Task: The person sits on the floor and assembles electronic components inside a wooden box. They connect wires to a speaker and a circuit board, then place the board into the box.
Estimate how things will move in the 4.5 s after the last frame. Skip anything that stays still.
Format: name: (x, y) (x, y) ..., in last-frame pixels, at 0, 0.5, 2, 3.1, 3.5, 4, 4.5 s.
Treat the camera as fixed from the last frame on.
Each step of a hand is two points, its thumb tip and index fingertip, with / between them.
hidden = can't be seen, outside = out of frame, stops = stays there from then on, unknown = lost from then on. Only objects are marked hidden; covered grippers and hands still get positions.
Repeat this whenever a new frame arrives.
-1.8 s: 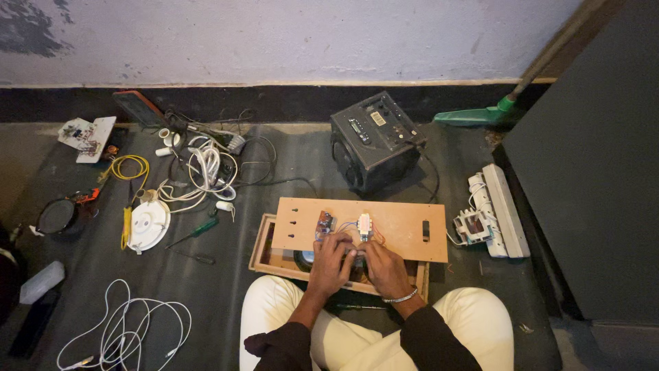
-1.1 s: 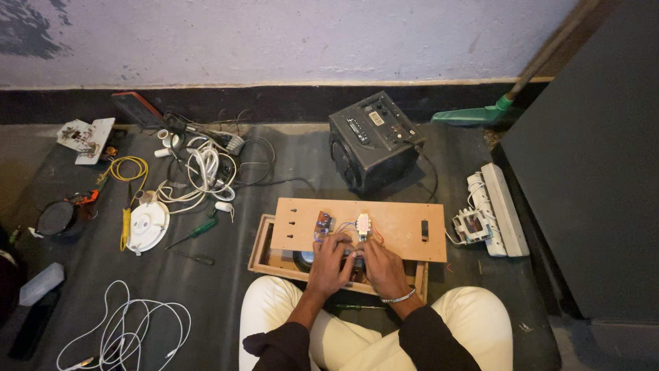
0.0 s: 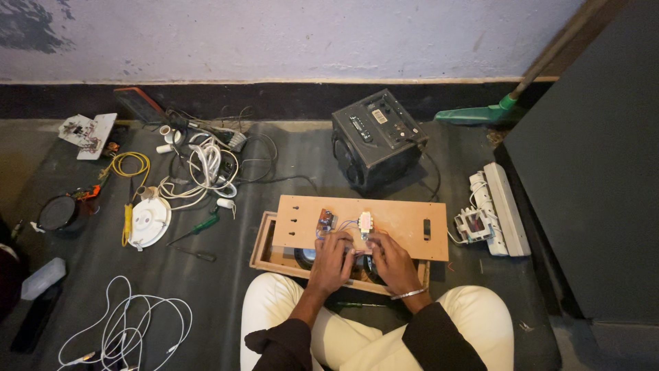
right hand: (374, 247)/(372, 237) (362, 253)/(363, 247) (364, 252)/(364, 248) (368, 263)/(368, 249) (371, 264)/(370, 246) (374, 259)/(379, 246) (368, 257)/(369, 248)

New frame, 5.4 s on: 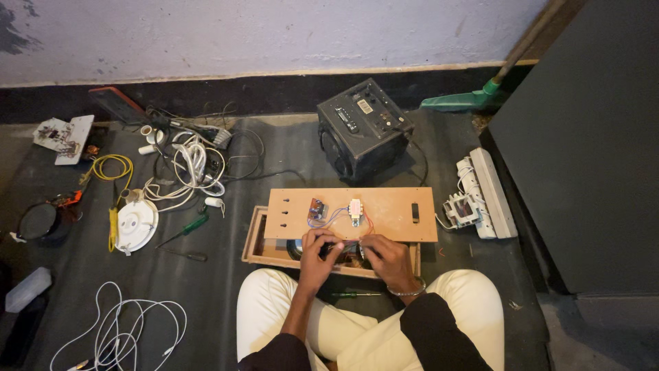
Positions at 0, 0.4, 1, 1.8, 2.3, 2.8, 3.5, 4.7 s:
left hand: (342, 246)/(338, 242) (338, 253)/(330, 237) (331, 246)/(327, 237) (337, 250)/(331, 237) (331, 246)/(330, 241) (329, 246)/(328, 242) (337, 255)/(340, 249) (358, 250)/(359, 244)

